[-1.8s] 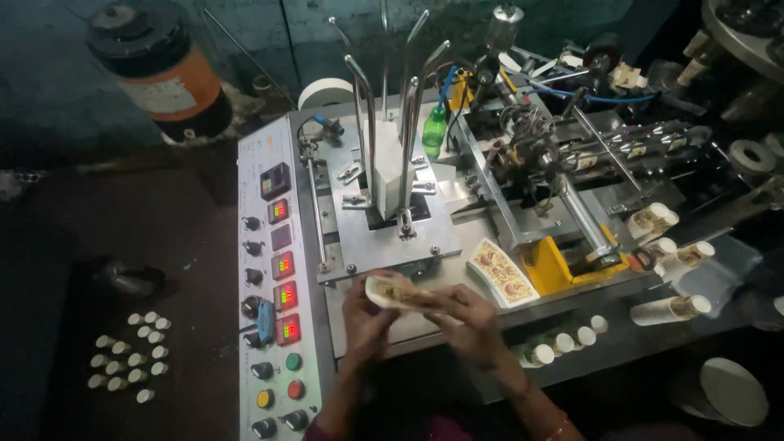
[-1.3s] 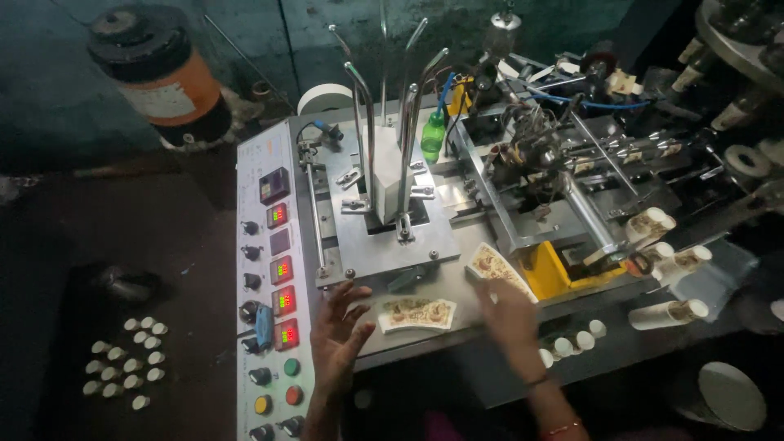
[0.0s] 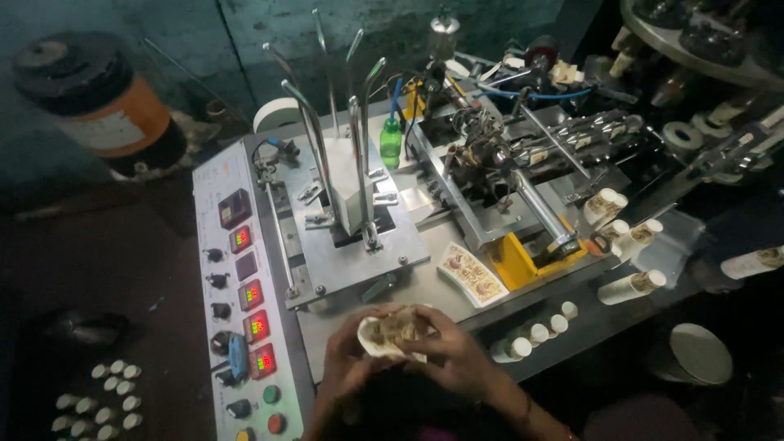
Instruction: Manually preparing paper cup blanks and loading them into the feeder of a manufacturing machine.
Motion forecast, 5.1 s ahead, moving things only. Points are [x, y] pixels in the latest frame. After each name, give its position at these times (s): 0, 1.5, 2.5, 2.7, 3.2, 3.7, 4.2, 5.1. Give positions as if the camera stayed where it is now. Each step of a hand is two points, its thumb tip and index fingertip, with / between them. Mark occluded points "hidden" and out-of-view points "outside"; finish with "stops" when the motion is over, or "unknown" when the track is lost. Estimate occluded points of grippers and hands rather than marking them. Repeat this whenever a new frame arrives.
stack of printed paper cup blanks: [394, 334] [406, 326] [380, 315] [386, 319] [392, 327] [406, 329] [383, 324] [393, 325]
left hand: [397, 359]/[388, 312] [396, 332]/[390, 305] [378, 321]/[353, 296] [353, 335]/[294, 282] [356, 330]/[344, 301] [412, 351]/[398, 296] [385, 321]/[374, 303] [347, 321]/[339, 300]
right hand: [410, 372]/[402, 347] [459, 322]/[464, 288] [404, 328]/[394, 305] [414, 333]/[405, 318] [469, 298]/[476, 278] [425, 359]/[408, 314] [407, 337]/[396, 300] [469, 300]/[479, 291]

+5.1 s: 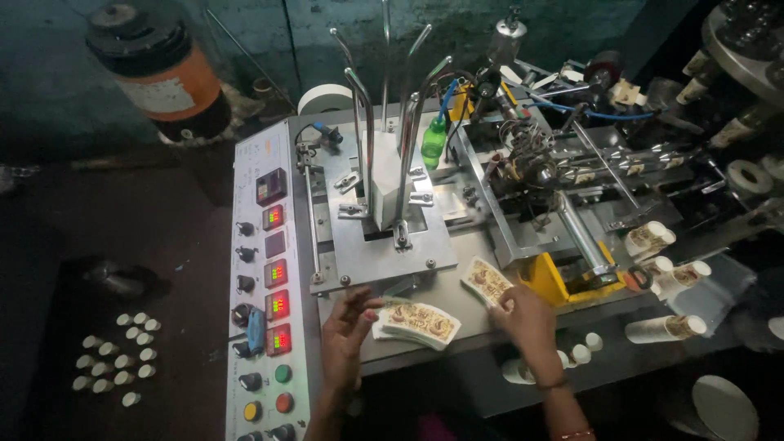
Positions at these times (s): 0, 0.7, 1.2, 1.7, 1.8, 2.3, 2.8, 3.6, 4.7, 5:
stack of printed paper cup blanks: [418, 323] [416, 327] [410, 308] [417, 320] [417, 320] [417, 320] [423, 325] [422, 315] [417, 326] [412, 316]
left hand: [373, 311]/[367, 289] [419, 347]/[417, 304] [405, 310]/[386, 279] [372, 315]/[354, 274] [374, 312]/[359, 276] [430, 334]/[424, 290] [423, 340]/[417, 304] [377, 311]/[366, 282] [420, 338]/[416, 298] [411, 299]/[403, 284]
right hand: [494, 310]/[505, 303] [439, 353]/[411, 331] [428, 326]/[429, 292] [478, 308]/[483, 295] [490, 310]/[503, 292] [465, 344]/[473, 296] [438, 356]/[430, 326] [477, 307]/[487, 280] [433, 358]/[422, 330] [436, 320]/[429, 294]

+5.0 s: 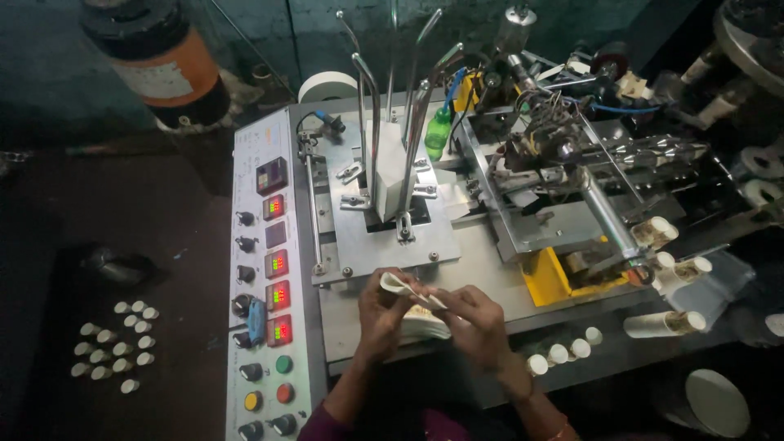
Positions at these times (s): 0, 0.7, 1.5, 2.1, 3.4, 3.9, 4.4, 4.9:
stack of printed paper cup blanks: [416, 312] [419, 326] [410, 326] [390, 308] [432, 323] [481, 371] [474, 356] [522, 312]
left hand: [416, 295]/[408, 280] [401, 335]/[401, 302] [391, 318]/[394, 300] [384, 313]/[372, 292] [413, 321]/[419, 297] [509, 351]/[486, 318] [490, 323]/[495, 300] [490, 300]/[521, 267]
right hand: [440, 317]/[434, 290] [425, 350]/[428, 310] [441, 344]/[422, 305] [380, 321]/[383, 242] [432, 338]/[440, 315] [444, 386]/[449, 369] unknown

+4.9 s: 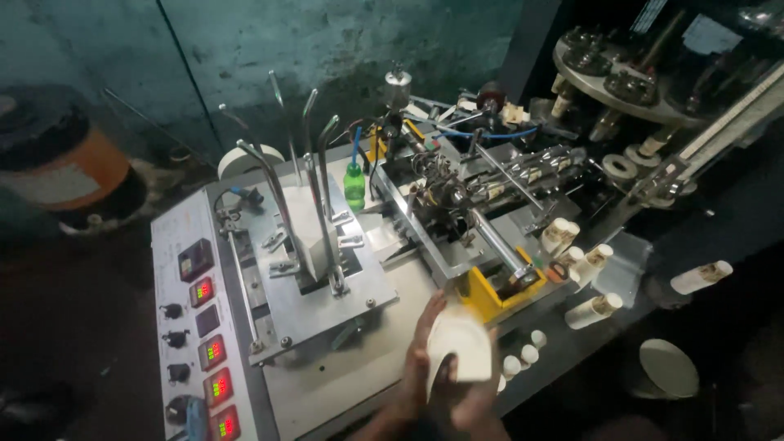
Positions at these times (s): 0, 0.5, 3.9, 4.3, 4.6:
stack of printed paper cup blanks: [459, 347] [495, 311] hidden hidden hidden
left hand: [418, 349]/[445, 306] [500, 398]/[501, 377] unknown
right hand: [490, 333]/[455, 322] [494, 363]/[495, 343] outside unknown

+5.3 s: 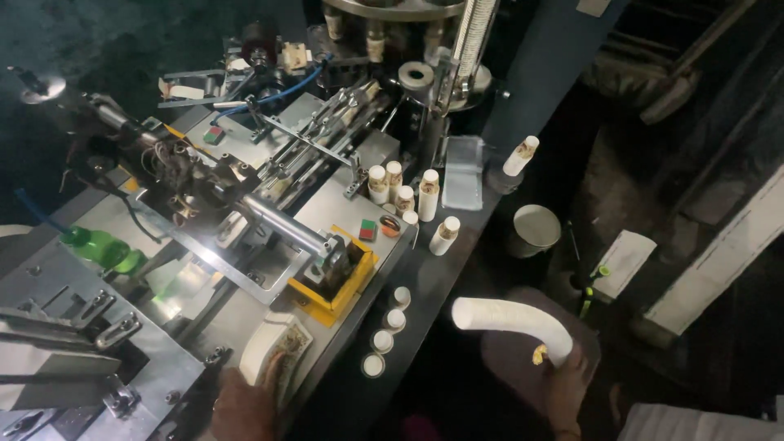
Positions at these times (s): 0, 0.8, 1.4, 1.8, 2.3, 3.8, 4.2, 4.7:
stack of printed paper cup blanks: [274, 353] [274, 355] [279, 351] [278, 343] [279, 344] [271, 369] [257, 377] [261, 372]
long stack of nested paper cups: [521, 320] [487, 290] [492, 246] [440, 229] [417, 241] [403, 262] stops
left hand: [280, 357]/[242, 378] [279, 360]/[243, 383] [284, 356]/[248, 382] [283, 350]/[251, 376] [283, 352]/[250, 375] [276, 376]/[241, 393] [248, 385]/[226, 375] [255, 384]/[236, 374]
right hand: [543, 354]/[575, 341] [544, 330]/[554, 306] [520, 253]/[493, 235] [446, 249]/[425, 238] [408, 264]/[431, 212] [377, 349]/[372, 323] [282, 371]/[243, 358] [282, 374]/[246, 342]

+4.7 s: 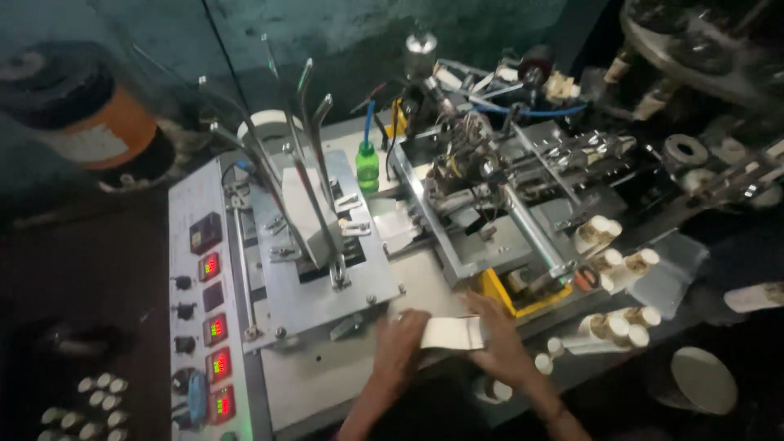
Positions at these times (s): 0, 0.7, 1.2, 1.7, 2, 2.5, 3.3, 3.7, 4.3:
stack of printed paper cup blanks: [448, 332] [422, 323] [425, 330] [433, 333] [452, 341] [433, 304] [312, 177] [312, 190] [317, 188]
left hand: [434, 338]/[427, 320] [435, 337]/[412, 314] [418, 340]/[408, 314] [406, 341]/[407, 323] [428, 341]/[421, 309] [419, 347]/[428, 320] [317, 209]/[311, 186] [301, 241]/[305, 229] [320, 238]/[313, 239]
right hand: [463, 346]/[458, 303] [438, 315]/[444, 244] [421, 357]/[405, 291] [455, 344]/[443, 303] [446, 345]/[451, 299] [442, 307]/[445, 286] [456, 308]/[456, 297] [366, 235]/[362, 214] [354, 227]/[353, 193]

